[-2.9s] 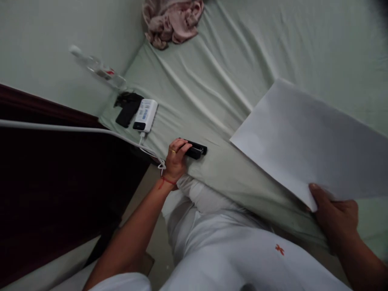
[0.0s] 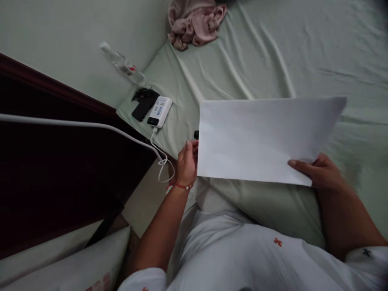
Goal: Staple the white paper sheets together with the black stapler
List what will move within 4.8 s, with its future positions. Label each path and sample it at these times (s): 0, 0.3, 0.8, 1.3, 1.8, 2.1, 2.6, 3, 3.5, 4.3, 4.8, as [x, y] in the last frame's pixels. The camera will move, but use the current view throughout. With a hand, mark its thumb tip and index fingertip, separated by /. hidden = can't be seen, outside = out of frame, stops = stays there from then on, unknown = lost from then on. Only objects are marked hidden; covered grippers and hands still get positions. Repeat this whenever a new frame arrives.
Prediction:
stack of white paper sheets: [264, 140] [244, 151] [252, 144] [260, 137] [261, 136] [263, 134] [263, 133] [264, 134] [262, 136] [260, 139] [255, 145]
left hand: [190, 139]/[199, 144] [209, 162]/[208, 160] [207, 163]/[204, 168] [208, 162]/[206, 171] [208, 163]/[207, 175] [209, 167]/[208, 176] [209, 169]/[209, 179] [207, 169]/[210, 177] [207, 165]/[206, 175] [210, 169]/[207, 175] [201, 156]/[209, 154]
right hand: [286, 164]/[295, 165] [277, 164]/[279, 165] [287, 149]/[287, 151] unknown

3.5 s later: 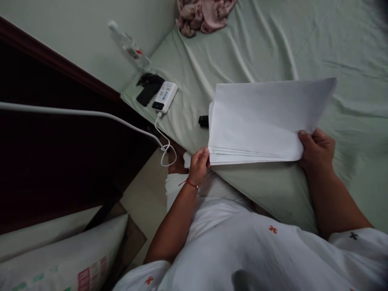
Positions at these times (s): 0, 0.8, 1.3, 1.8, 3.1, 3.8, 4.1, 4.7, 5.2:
stack of white paper sheets: [266, 122] [263, 125] [258, 130] [275, 130] [261, 124] [261, 134] [262, 136] [265, 146] [272, 122]
left hand: [210, 149]/[208, 160] [213, 152]/[209, 161] [206, 138]/[212, 140] [218, 145]/[215, 140] [217, 140]/[219, 142] [225, 149]/[219, 159] [226, 154]/[222, 158] [228, 155]/[223, 165] [226, 139]/[220, 146]
right hand: [296, 133]/[299, 136] [295, 133]/[297, 135] [294, 136]/[293, 135] [299, 135]/[314, 125] [283, 138]/[296, 142] [285, 150]/[290, 157] [285, 156]/[290, 165] [289, 168]/[293, 179] [292, 146]/[303, 160]

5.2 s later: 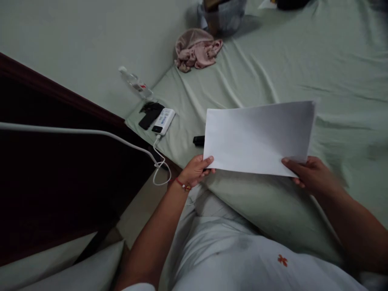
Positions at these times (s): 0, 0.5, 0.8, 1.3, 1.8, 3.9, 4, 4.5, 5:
black stapler: [200, 141] [200, 141] [209, 143] [211, 152] [210, 154] [206, 155] stops
stack of white paper sheets: [258, 140] [266, 129] [268, 134] [268, 134] [266, 137] [267, 151] [264, 157] [250, 165] [265, 171]
left hand: [217, 158]/[214, 163] [201, 145]/[203, 134] [202, 148]/[206, 139] [202, 157]/[208, 150] [202, 158]/[206, 151] [194, 153]/[205, 152] [187, 164]/[206, 164] [213, 178]/[214, 170] [219, 180]/[217, 180]
right hand: [279, 160]/[292, 173] [282, 152]/[292, 161] [287, 155]/[297, 164] [288, 154]/[297, 163] [286, 156]/[297, 165] [291, 174]/[299, 183] [287, 178]/[293, 189] [288, 172]/[286, 174] [303, 167]/[304, 174]

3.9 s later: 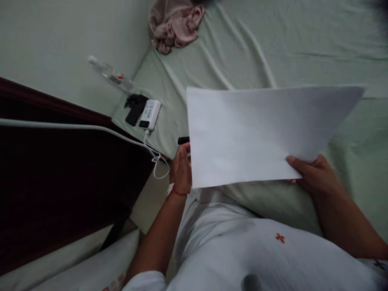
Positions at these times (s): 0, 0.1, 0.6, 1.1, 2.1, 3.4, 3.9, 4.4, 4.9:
stack of white paper sheets: [261, 135] [258, 142] [244, 152] [260, 157] [264, 154] [268, 143] [267, 148] [262, 159] [273, 142]
left hand: [182, 145]/[196, 143] [176, 158]/[198, 155] [206, 169]/[209, 160] [212, 170]/[212, 170] [218, 172]/[214, 176] [208, 172]/[212, 181] [207, 173]/[210, 178] [216, 171]/[220, 170] [218, 163]/[217, 156]
right hand: [285, 158]/[295, 166] [282, 162]/[289, 172] [283, 156]/[282, 158] [300, 149]/[301, 156] [303, 150]/[302, 151] [306, 147]/[310, 152] [305, 149]/[309, 152] [304, 155]/[306, 158] [301, 153]/[316, 142]

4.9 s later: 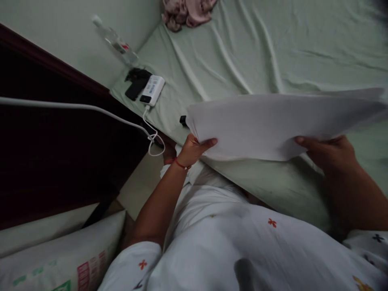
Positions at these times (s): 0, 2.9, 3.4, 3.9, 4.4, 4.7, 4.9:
stack of white paper sheets: [270, 126] [268, 155] [247, 136] [260, 135] [262, 121] [257, 111] [258, 118]
left hand: [217, 140]/[215, 137] [214, 146]/[214, 142] [200, 128]/[204, 135] [209, 141]/[209, 132] [213, 134]/[211, 135] [210, 127]/[207, 114] [212, 136]/[208, 121]

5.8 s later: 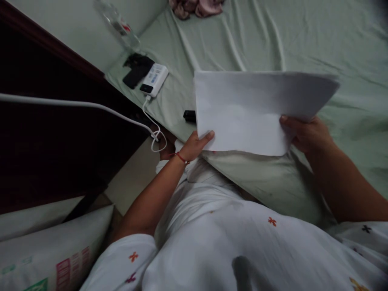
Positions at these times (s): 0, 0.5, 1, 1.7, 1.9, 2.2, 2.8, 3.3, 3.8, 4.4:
black stapler: [191, 116] [191, 116] [191, 116] [191, 116] [191, 116] [191, 116] [199, 117] [196, 121] [194, 125] [192, 126]
stack of white paper sheets: [255, 111] [241, 112] [247, 123] [260, 128] [263, 124] [261, 127] [273, 110] [265, 111] [256, 117] [259, 119]
left hand: [216, 133]/[217, 137] [211, 139]/[209, 144] [215, 147]/[210, 152] [217, 147]/[213, 157] [214, 146]/[211, 158] [217, 154]/[205, 170] [195, 123]/[199, 111] [192, 126]/[202, 118] [190, 131]/[200, 122] [186, 143]/[196, 120]
right hand: [278, 120]/[286, 114] [269, 138]/[273, 136] [276, 143]/[279, 154] [275, 151]/[284, 155] [276, 151]/[287, 156] [275, 153]/[287, 156] [280, 137]/[293, 139] [273, 136]/[282, 140] [268, 139]/[276, 147] [268, 143]/[275, 151]

